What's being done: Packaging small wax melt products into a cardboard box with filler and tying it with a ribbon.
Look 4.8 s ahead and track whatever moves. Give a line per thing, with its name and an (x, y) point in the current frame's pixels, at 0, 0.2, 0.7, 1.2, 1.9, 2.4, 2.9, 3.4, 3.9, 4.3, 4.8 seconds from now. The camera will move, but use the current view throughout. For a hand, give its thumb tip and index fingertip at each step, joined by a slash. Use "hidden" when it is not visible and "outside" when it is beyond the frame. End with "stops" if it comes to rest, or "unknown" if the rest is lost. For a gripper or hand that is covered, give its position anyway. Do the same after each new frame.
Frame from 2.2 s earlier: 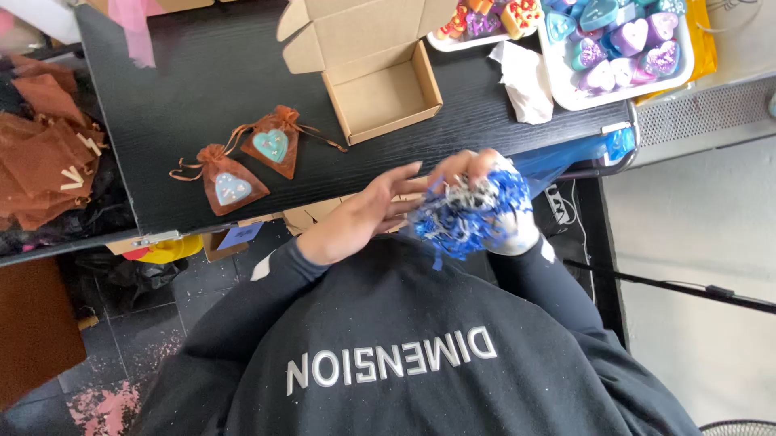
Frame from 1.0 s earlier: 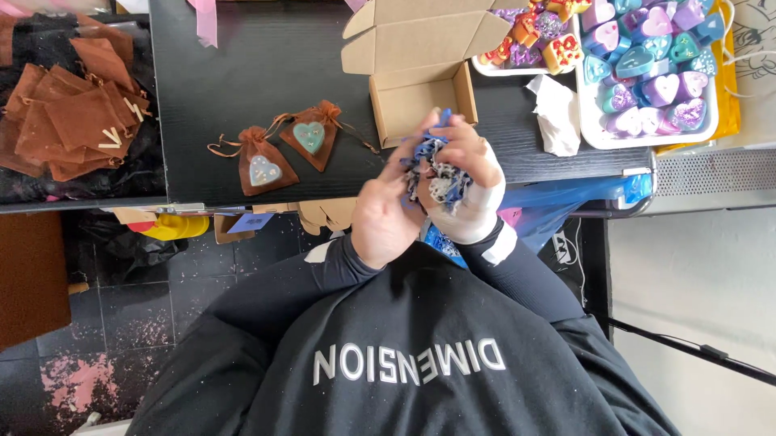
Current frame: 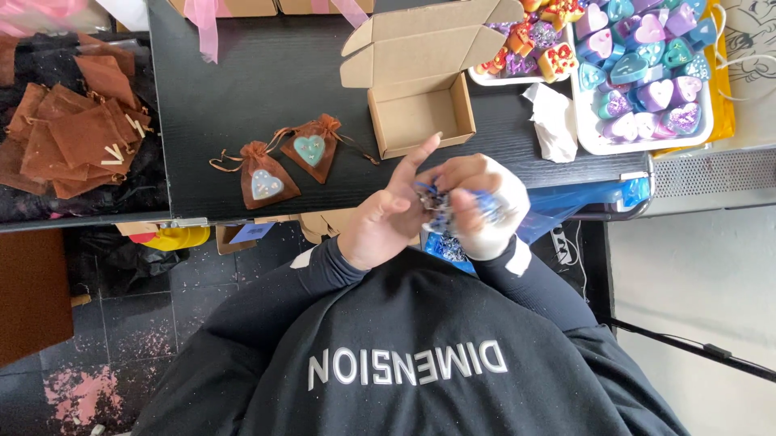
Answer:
small cardboard mailer box: (420, 99) (420, 99) (420, 99) (420, 99) (420, 99) (420, 99) (414, 134) (419, 138) (413, 144) (417, 147) (418, 140)
bunch of blue and white shredded paper filler: (453, 211) (465, 208) (404, 188) (393, 200) (406, 209) (356, 172) (427, 147) (421, 157) (407, 164) (414, 170) (414, 163)
left hand: (402, 204)/(438, 139) (403, 166)/(437, 132) (367, 134)/(428, 124) (374, 142)/(434, 120) (382, 159)/(418, 130) (308, 132)/(348, 151) (444, 162)/(440, 148) (434, 236)/(442, 172) (414, 215)/(390, 189) (404, 226)/(394, 188) (407, 207)/(373, 186)
right hand: (443, 204)/(452, 197) (484, 182)/(475, 168) (379, 238)/(386, 179) (381, 230)/(383, 164) (399, 233)/(413, 182) (429, 174)/(442, 121) (416, 204)/(425, 188) (441, 218)/(462, 186) (412, 218)/(417, 171) (433, 224)/(444, 175) (425, 228)/(441, 177)

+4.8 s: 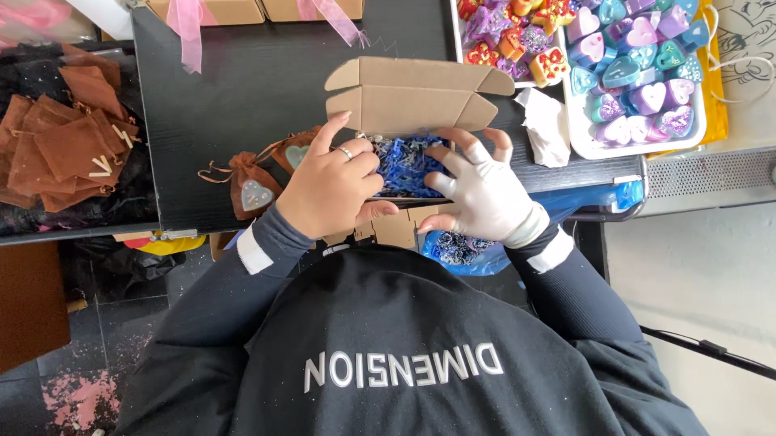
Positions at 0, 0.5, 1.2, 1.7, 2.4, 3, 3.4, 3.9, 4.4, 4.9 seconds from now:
small cardboard mailer box: (410, 143) (412, 142) (420, 143) (419, 143) (428, 147) (424, 140) (417, 139) (419, 134) stops
bunch of blue and white shredded paper filler: (406, 166) (419, 162) (426, 164) (425, 164) (426, 160) (433, 151) (397, 157) (409, 150) (408, 134) (408, 134)
brown organza pouch with teal heart wax melt: (297, 154) (297, 154) (297, 154) (297, 154) (297, 154) (297, 154) (297, 154) (297, 154) (297, 154) (316, 153)
left hand: (401, 211)/(366, 190) (419, 215)/(417, 167) (420, 217)/(410, 185) (414, 210)/(407, 186) (411, 210)/(409, 187) (404, 216)/(399, 208) (398, 207)/(403, 191) (398, 201)/(407, 182) (331, 169)/(322, 122) (335, 171)/(329, 139)
right hand: (419, 230)/(434, 178) (426, 222)/(445, 186) (437, 223)/(435, 199) (454, 233)/(458, 190) (421, 211)/(424, 192) (373, 195)/(389, 173) (402, 184)/(409, 171) (405, 176)/(413, 146) (422, 192)/(422, 178) (431, 190)/(431, 177)

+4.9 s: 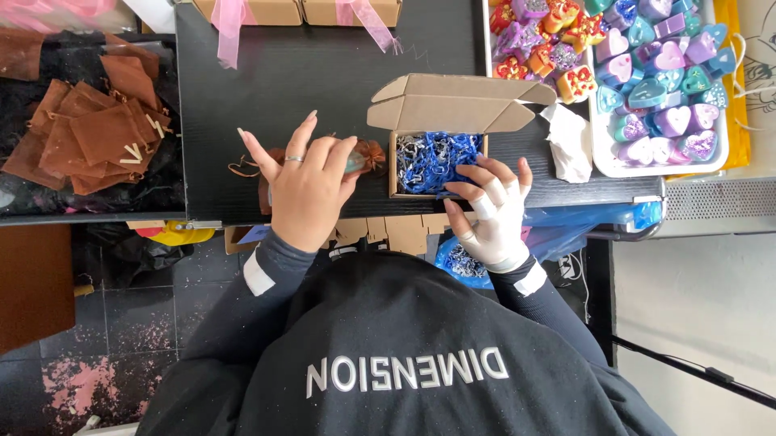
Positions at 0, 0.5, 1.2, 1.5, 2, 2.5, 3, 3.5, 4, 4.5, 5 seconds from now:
brown organza pouch with teal heart wax melt: (355, 159) (380, 177) (403, 181) (402, 175) (460, 170) (424, 210) (421, 201) (434, 194) (452, 149) (444, 151) (460, 155)
brown organza pouch with pale blue heart wax melt: (269, 182) hidden hidden hidden (338, 159) (326, 166) stops
left hand: (354, 174)/(352, 144) (374, 179)/(372, 156) (394, 186)/(400, 152) (412, 200)/(390, 142) (349, 172)/(326, 119) (421, 226)/(409, 174) (423, 219)/(398, 162) (439, 236)/(414, 142) (422, 192)/(414, 180) (444, 211)/(441, 186) (433, 217)/(418, 195)
right hand: (447, 201)/(449, 188) (411, 206)/(431, 164) (401, 224)/(421, 146) (401, 165)/(406, 161) (485, 165)/(484, 160) (441, 209)/(443, 191) (471, 217)/(470, 187) (441, 201)/(439, 165) (459, 133)/(461, 111) (452, 140)/(460, 121) (473, 141)/(478, 124)

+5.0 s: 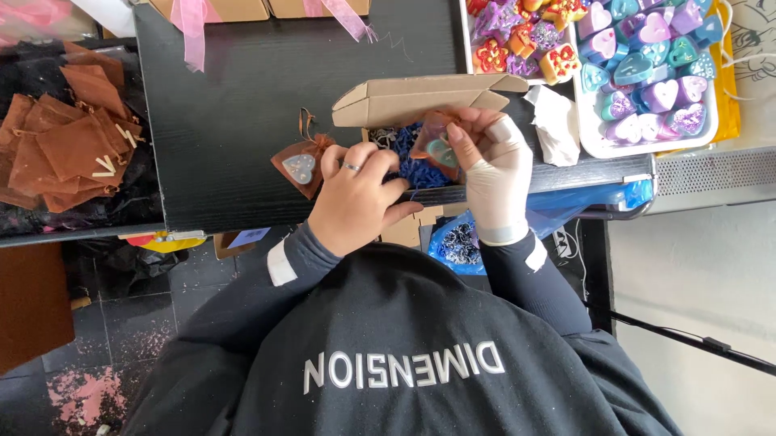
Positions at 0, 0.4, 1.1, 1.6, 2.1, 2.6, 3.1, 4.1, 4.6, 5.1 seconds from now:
small cardboard mailer box: (415, 143) (409, 130) (409, 130) (413, 132) (418, 130) (427, 138) stops
brown organza pouch with teal heart wax melt: (439, 148) (406, 153) (393, 148) (400, 151) (405, 152) (414, 156) (407, 158) stops
brown organza pouch with pale blue heart wax melt: (302, 166) (302, 166) (302, 166) (302, 166) (302, 166) (302, 166) (318, 162) (306, 171) (316, 190) (421, 196)
left hand: (418, 212)/(401, 190) (408, 186)/(380, 140) (397, 167)/(389, 132) (391, 170)/(390, 139) (397, 172)/(394, 141) (410, 178)/(404, 135) (345, 156)/(334, 124) (327, 183)/(286, 129) (333, 185)/(295, 136) (433, 234)/(393, 173)
right hand: (453, 131)/(457, 114) (420, 137)/(413, 128) (422, 141)/(432, 125) (425, 191)/(443, 179) (425, 211)/(434, 187) (425, 202)/(456, 175) (415, 209)/(434, 183) (434, 201)/(454, 179) (436, 213)/(444, 207) (431, 189)/(433, 176)

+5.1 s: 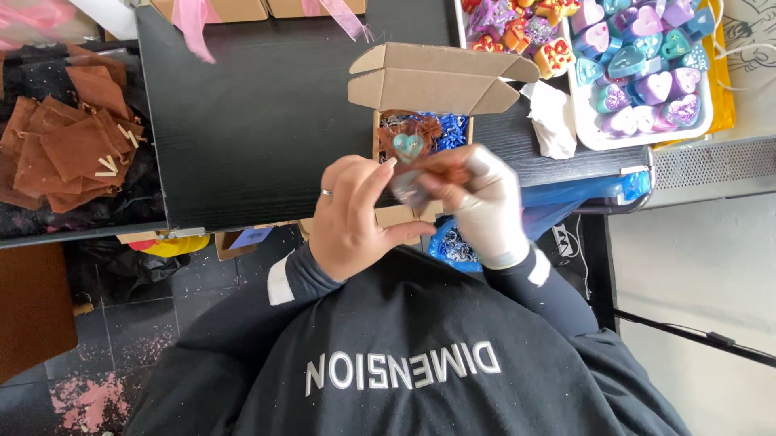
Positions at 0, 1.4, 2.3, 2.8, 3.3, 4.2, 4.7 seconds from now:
small cardboard mailer box: (424, 127) (413, 133) (410, 130) (410, 132) stops
brown organza pouch with pale blue heart wax melt: (418, 185) (430, 152) (430, 151) (437, 161) stops
left hand: (431, 225)/(390, 163) (394, 189)/(392, 179) (398, 189)/(396, 182) (394, 179)/(392, 170) (398, 189)/(382, 172) (401, 199)/(366, 165) (399, 184)/(369, 150)
right hand: (429, 181)/(431, 167) (441, 168)/(435, 145) (438, 174)/(424, 133) (450, 154)/(466, 123) (461, 152)/(469, 148) (450, 182)/(476, 154) (433, 193)/(455, 159)

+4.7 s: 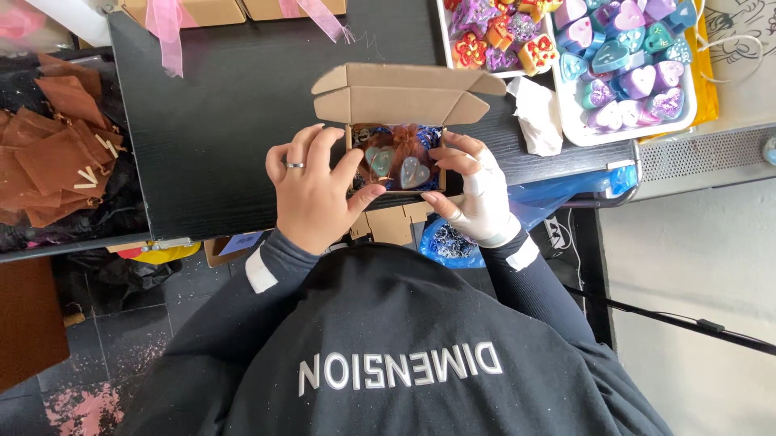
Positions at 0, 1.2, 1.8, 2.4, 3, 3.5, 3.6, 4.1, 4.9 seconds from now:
small cardboard mailer box: (395, 139) (393, 170) (403, 186) (397, 196) (401, 221) (388, 204) (386, 199) (392, 204) (397, 212)
left hand: (386, 187)/(354, 153) (378, 230)/(330, 127) (385, 240)/(343, 143) (375, 232)/(350, 148) (389, 251)/(365, 201) (378, 240)/(316, 147) (375, 234)/(297, 153) (371, 235)/(313, 159) (373, 236)/(350, 174)
right hand: (421, 195)/(442, 160) (430, 235)/(462, 128) (431, 247)/(451, 163) (427, 257)/(447, 171) (434, 254)/(443, 194) (427, 231)/(487, 134) (423, 224)/(480, 131) (423, 233)/(461, 162) (435, 240)/(468, 176)

